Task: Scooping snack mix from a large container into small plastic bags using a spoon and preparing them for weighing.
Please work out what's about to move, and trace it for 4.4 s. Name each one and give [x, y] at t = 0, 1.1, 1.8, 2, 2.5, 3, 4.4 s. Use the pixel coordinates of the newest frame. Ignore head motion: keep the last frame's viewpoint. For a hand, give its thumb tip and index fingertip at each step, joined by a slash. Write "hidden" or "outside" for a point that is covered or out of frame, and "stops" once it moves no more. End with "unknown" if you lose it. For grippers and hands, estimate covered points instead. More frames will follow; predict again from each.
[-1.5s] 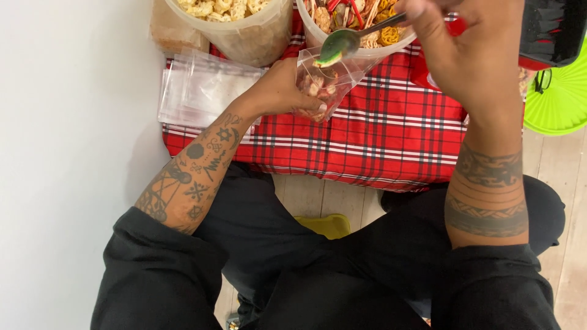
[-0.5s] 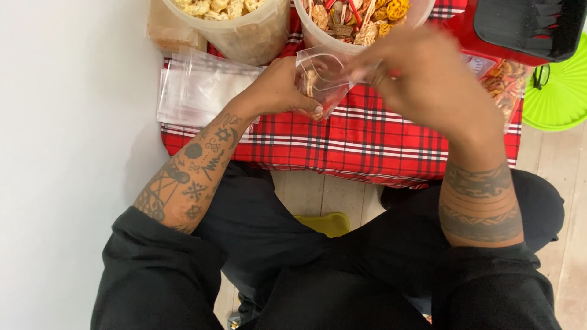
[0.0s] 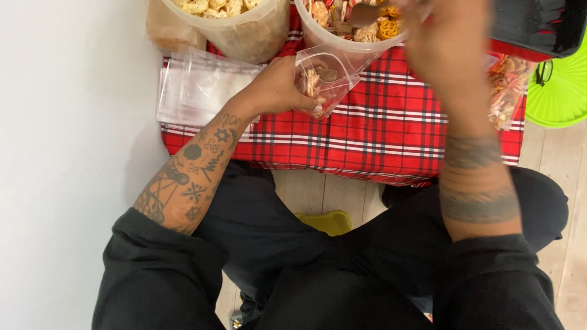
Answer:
metal spoon: [383, 9] [371, 22] [349, 71] [342, 87] [368, 15] [374, 5] [349, 76]
right hand: [385, 5]/[394, 4] outside [369, 72]/[357, 65] [362, 88]/[341, 78] [387, 10]/[385, 7] outside/[418, 1] [372, 82]/[351, 69]

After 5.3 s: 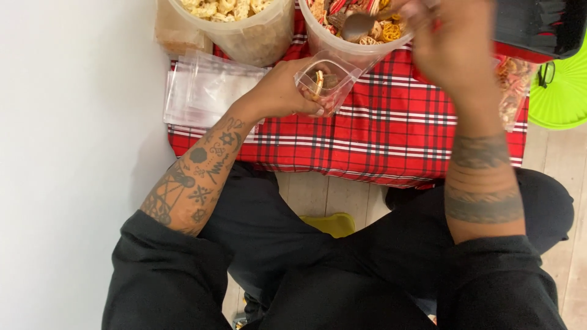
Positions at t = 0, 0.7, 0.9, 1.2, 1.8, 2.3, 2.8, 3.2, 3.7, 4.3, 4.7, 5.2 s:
metal spoon: [380, 17] [380, 12] [381, 10] [358, 53] [373, 11] [367, 23] [369, 8] [357, 54] [347, 73] [348, 83] [342, 88] [374, 27]
right hand: [407, 8]/[405, 10] outside outside [382, 51]/[382, 44] outside/[440, 1] outside/[390, 9] outside [385, 35]/[389, 30] [362, 74]/[355, 67] [370, 86]/[353, 78] [359, 90]/[341, 84] [383, 18]/[385, 19]

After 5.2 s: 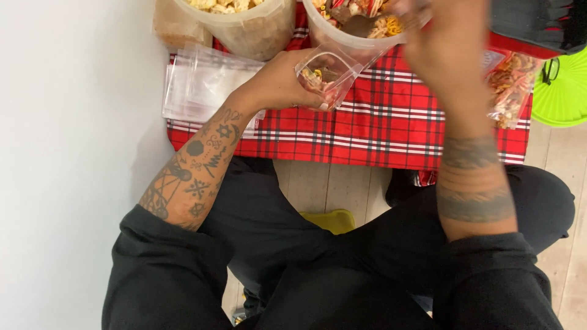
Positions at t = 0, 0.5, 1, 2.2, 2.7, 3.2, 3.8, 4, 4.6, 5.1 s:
metal spoon: [378, 18] [372, 9] [378, 13] [358, 45] [347, 72] [388, 24] [369, 10] [370, 10] [356, 75] [350, 73]
left hand: [322, 108]/[332, 67] [320, 108]/[332, 68] [322, 104]/[332, 54] [318, 106]/[330, 59] [321, 108]/[333, 65] stops
right hand: [386, 9]/[389, 10] outside/[416, 4] outside [387, 50]/[375, 46] [371, 75]/[354, 66] [398, 13]/[407, 11] outside/[427, 8] outside [366, 78]/[352, 72] [374, 70]/[360, 64]

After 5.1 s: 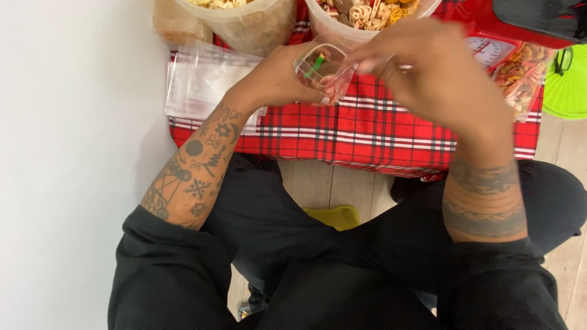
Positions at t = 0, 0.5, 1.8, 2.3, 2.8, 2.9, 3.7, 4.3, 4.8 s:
metal spoon: [353, 65] [378, 5] [363, 37] [359, 64] [392, 11] [392, 25] [411, 25] stops
clear zip bag of snack mix: [325, 72] [328, 72] [327, 73] [325, 72] [331, 72] [341, 69] [365, 80] [383, 131] [381, 135]
left hand: [322, 101]/[331, 58] [322, 101]/[331, 59] [323, 104]/[327, 59] [322, 104]/[334, 61] [327, 104]/[341, 62] [337, 101]/[352, 62] [348, 48]/[353, 29] [371, 104]/[374, 99] [380, 148]/[370, 110]
right hand: [377, 61]/[363, 55] [394, 3]/outside [381, 31]/[388, 28] [375, 67]/[364, 60] [420, 1]/outside [392, 20]/[396, 16] [385, 69]/[393, 50] [425, 106]/[405, 90] [403, 131]/[390, 114]

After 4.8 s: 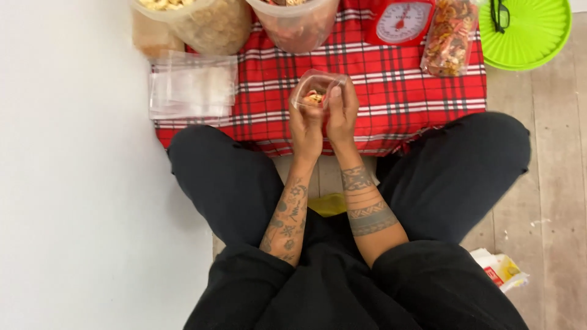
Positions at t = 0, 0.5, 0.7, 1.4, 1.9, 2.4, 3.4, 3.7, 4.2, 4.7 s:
clear zip bag of snack mix: [319, 99] [309, 101] [304, 98] [293, 116] [311, 115] [305, 118] [312, 123] [307, 119] [310, 122] [308, 117]
left hand: [318, 110]/[307, 81] [303, 92]/[300, 82] [294, 90]/[296, 77] [266, 89]/[287, 99] [299, 94]/[299, 91] [287, 86]/[294, 87] [298, 102]/[300, 99] [289, 100]/[291, 96] [301, 99]/[298, 93] [293, 98]/[293, 95]
right hand: [333, 90]/[323, 79] [326, 79]/[310, 79] [311, 89]/[305, 82] [304, 98]/[294, 95] [327, 72]/[318, 95] [293, 94]/[299, 90] [302, 97]/[304, 96] [302, 94]/[306, 87] [309, 98]/[312, 94] [320, 84]/[319, 87]

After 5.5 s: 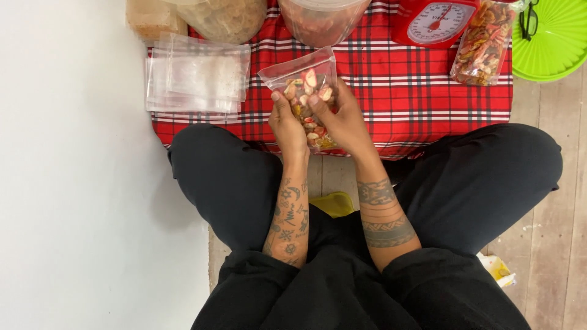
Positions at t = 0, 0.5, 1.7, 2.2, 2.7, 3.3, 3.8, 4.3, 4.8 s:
clear zip bag of snack mix: [307, 99] [335, 108] [517, 5] outside outside stops
left hand: [279, 93]/[302, 89] [309, 94]/[326, 107] [531, 6]/outside outside [467, 62]/[469, 33] [443, 88]/[438, 63] [447, 75]/[446, 51] [473, 94]/[477, 72] [503, 29]/outside
right hand: [309, 100]/[312, 85] [349, 80]/[353, 81] unknown

